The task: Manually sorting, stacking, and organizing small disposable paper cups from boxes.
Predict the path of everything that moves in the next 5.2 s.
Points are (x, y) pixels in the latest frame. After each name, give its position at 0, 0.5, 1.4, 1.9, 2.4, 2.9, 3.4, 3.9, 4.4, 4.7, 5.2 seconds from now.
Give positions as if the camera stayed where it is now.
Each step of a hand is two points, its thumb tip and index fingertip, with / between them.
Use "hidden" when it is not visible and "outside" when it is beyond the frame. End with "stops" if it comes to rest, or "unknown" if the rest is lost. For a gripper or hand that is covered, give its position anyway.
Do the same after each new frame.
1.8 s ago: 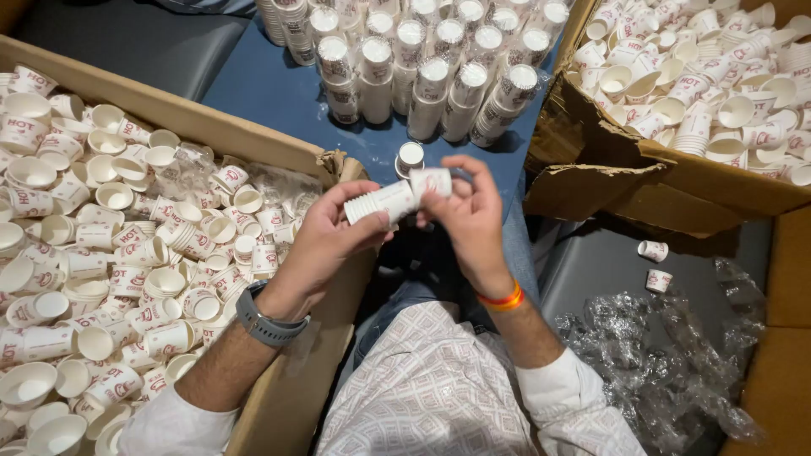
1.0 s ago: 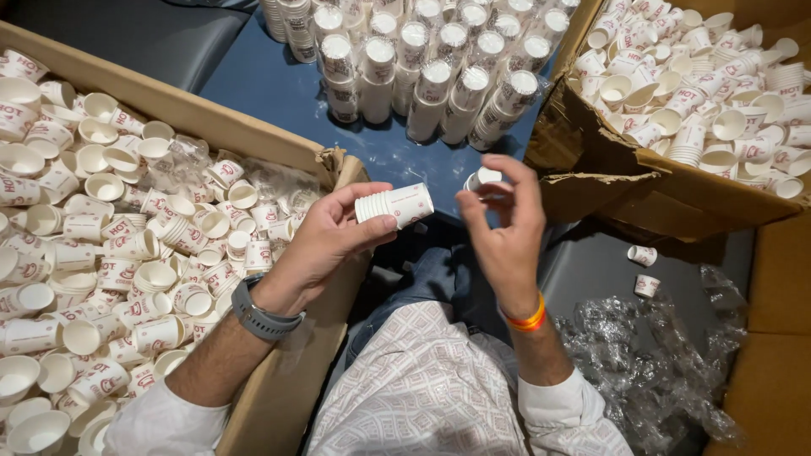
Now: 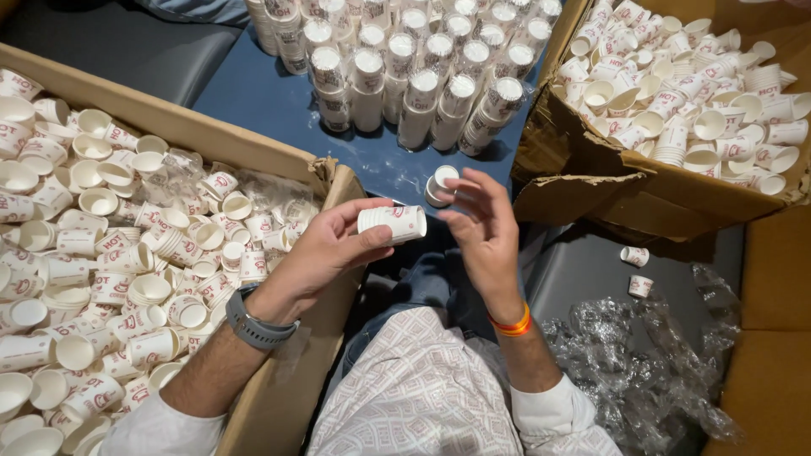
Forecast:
short stack of nested paper cups: (392, 224) (392, 217) (390, 215) (388, 214) (385, 210) (390, 217) (400, 225) (387, 213) (395, 218) (395, 223) (434, 199)
left hand: (386, 229)/(395, 206) (387, 234)/(392, 200) (384, 227)/(390, 200) (381, 233)/(387, 198) (380, 223)/(385, 196) (381, 227)/(385, 204) (391, 242)/(392, 217) (380, 227)/(382, 204) (383, 230)/(388, 208) (387, 244)/(393, 210) (393, 265)/(385, 200)
right hand: (446, 211)/(473, 170) (458, 210)/(470, 191) (457, 192)/(475, 161) (440, 204)/(464, 170) (451, 177)/(459, 151) (429, 198)/(440, 153) (404, 239)/(411, 205) (428, 197)/(442, 175) (434, 191)/(453, 174) (416, 228)/(424, 197) (442, 205)/(447, 188)

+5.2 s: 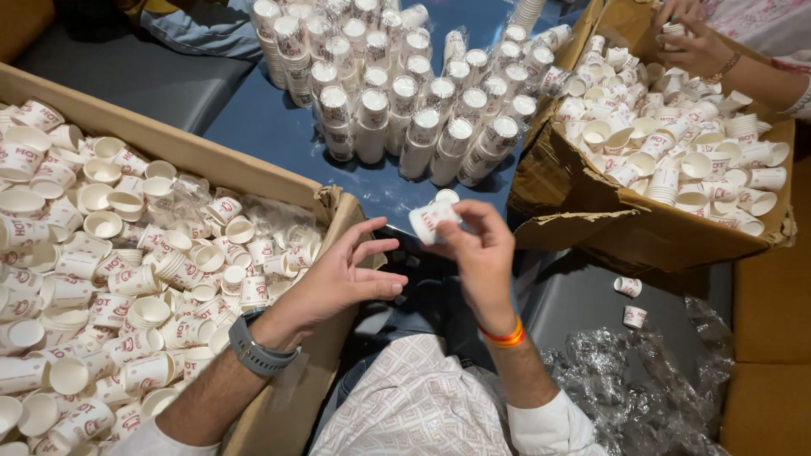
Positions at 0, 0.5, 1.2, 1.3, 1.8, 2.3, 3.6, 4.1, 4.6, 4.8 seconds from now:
white paper cup with red print: hidden hidden hidden (202, 203) (187, 180) (402, 271) (504, 238) (442, 191) hidden hidden
left hand: (393, 286)/(385, 222) (326, 233)/(325, 211) (250, 243)/(238, 219) (243, 243)/(231, 215) (231, 220)/(223, 182) (408, 331)/(416, 291) (421, 260)/(450, 213) (404, 253)/(428, 243) (214, 265)/(181, 214) (196, 256)/(189, 231)
right hand: (441, 227)/(445, 211) (435, 234)/(471, 193) (459, 282)/(493, 246) (459, 283)/(493, 248) (459, 287)/(490, 253) (453, 311)/(398, 291) (499, 250)/(522, 237) (419, 207)/(438, 191) (417, 218)/(443, 207) (417, 222)/(442, 209)

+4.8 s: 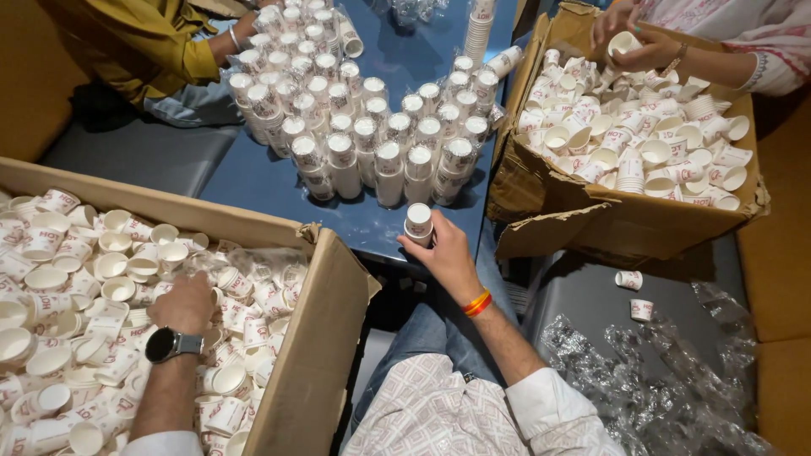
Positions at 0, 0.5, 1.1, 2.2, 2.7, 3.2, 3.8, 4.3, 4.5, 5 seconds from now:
white paper cup with red print: hidden (154, 271) (376, 316) (419, 202) (416, 204) hidden hidden hidden hidden hidden
few nested paper cups: hidden hidden hidden (192, 256) (287, 255) (385, 183) (410, 192) (382, 182) (386, 193) (405, 203)
left hand: (210, 304)/(201, 282) (156, 275)/(158, 261) (374, 367)/(375, 281) (214, 272)/(193, 266) (285, 267)/(290, 254) (384, 190)/(391, 182) (402, 199)/(406, 186) (387, 193)/(352, 148) (400, 206)/(386, 162) (421, 218)/(404, 185)
right hand: (400, 240)/(422, 225) (401, 241)/(422, 222) (375, 303)/(361, 276) (399, 213)/(413, 192) (396, 218)/(412, 194) (399, 219)/(408, 200) (426, 196)/(435, 175) (403, 215)/(410, 195) (401, 224)/(415, 197) (400, 233)/(437, 190)

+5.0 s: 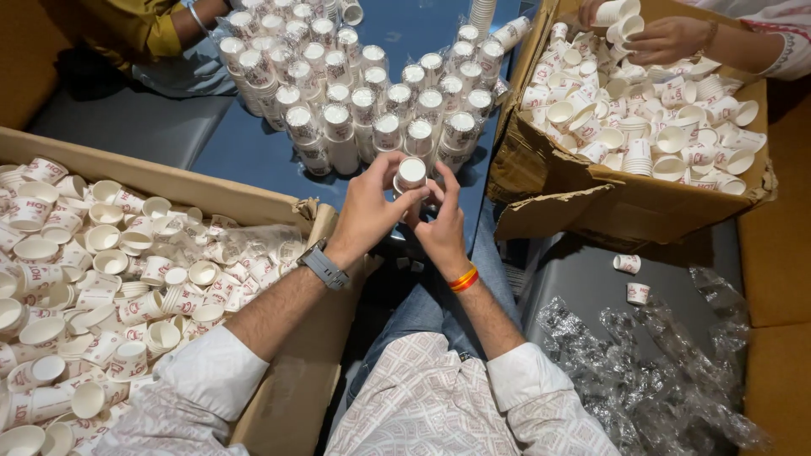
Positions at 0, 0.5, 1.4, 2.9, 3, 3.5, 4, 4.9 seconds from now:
left hand: (425, 191)/(408, 158) (387, 207)/(369, 171) (199, 287)/(190, 263) (409, 204)/(412, 162) (372, 196)/(365, 152) (177, 266)/(126, 268) (160, 262)/(119, 260) (124, 252)/(82, 251)
right hand: (402, 208)/(441, 164) (395, 212)/(415, 178) (393, 211)/(412, 170) (392, 214)/(430, 168) (390, 217)/(425, 171) (389, 216)/(422, 173) (389, 216)/(417, 175) (390, 216)/(416, 179)

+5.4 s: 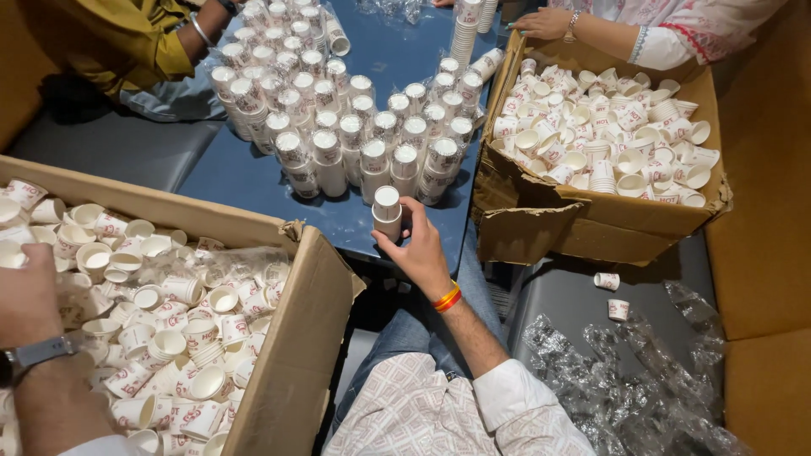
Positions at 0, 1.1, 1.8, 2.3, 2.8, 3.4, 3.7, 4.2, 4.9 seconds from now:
handful of paper cups: (13, 253) (467, 302) (443, 274) (438, 262) (429, 252) (407, 248) (370, 216) hidden hidden
white paper cup with red print: hidden hidden hidden hidden (448, 237) (389, 171) (389, 178) (389, 189) hidden
clear plastic sleeve: (238, 263) (238, 263) (238, 263) (238, 263) (238, 263) (238, 263) (238, 263) (238, 263) (310, 227)
left hand: (40, 253)/(26, 273) (459, 269)/(472, 302) (437, 248)/(450, 275) (428, 235)/(445, 263) (413, 223)/(442, 255) (382, 226)/(418, 250) (330, 198)/(391, 222) (188, 312)/(158, 302) (292, 233)/(284, 239)
right hand: (374, 234)/(400, 198) outside/(592, 352) (503, 341)/(507, 280) (523, 378)/(567, 284) (431, 250)/(446, 215) (382, 182)/(390, 164) (378, 210)/(379, 182) (384, 215)/(391, 187) (431, 286)/(450, 249)

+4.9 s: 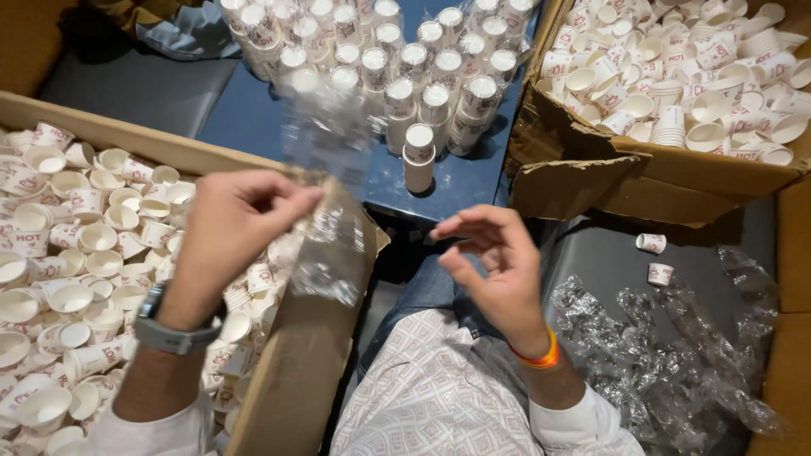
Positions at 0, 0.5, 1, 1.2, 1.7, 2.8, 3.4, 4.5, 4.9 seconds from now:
tall stack of upside-down paper cups: (418, 158) (418, 158) (418, 158) (418, 158) (418, 158) (418, 158) (413, 181) (425, 172) (405, 163)
clear plastic sleeve: (327, 190) (429, 217) (440, 281) (488, 260) (420, 173) (413, 171) (418, 171) (432, 162) (414, 154)
left hand: (307, 196)/(300, 203) (434, 204)/(410, 226) (439, 235)/(429, 247) (415, 178)/(446, 186) (386, 139)/(398, 145) (391, 189)/(382, 189) (411, 207)/(402, 159) (454, 225)/(454, 217) (446, 195)/(446, 191)
right hand: (452, 254)/(474, 216) (428, 305)/(449, 258) (480, 232)/(484, 214) (483, 208)/(471, 201) (446, 146)/(438, 149) (429, 186)/(432, 198) (425, 200)/(433, 212) (438, 205)/(458, 195) (460, 213)/(467, 208)

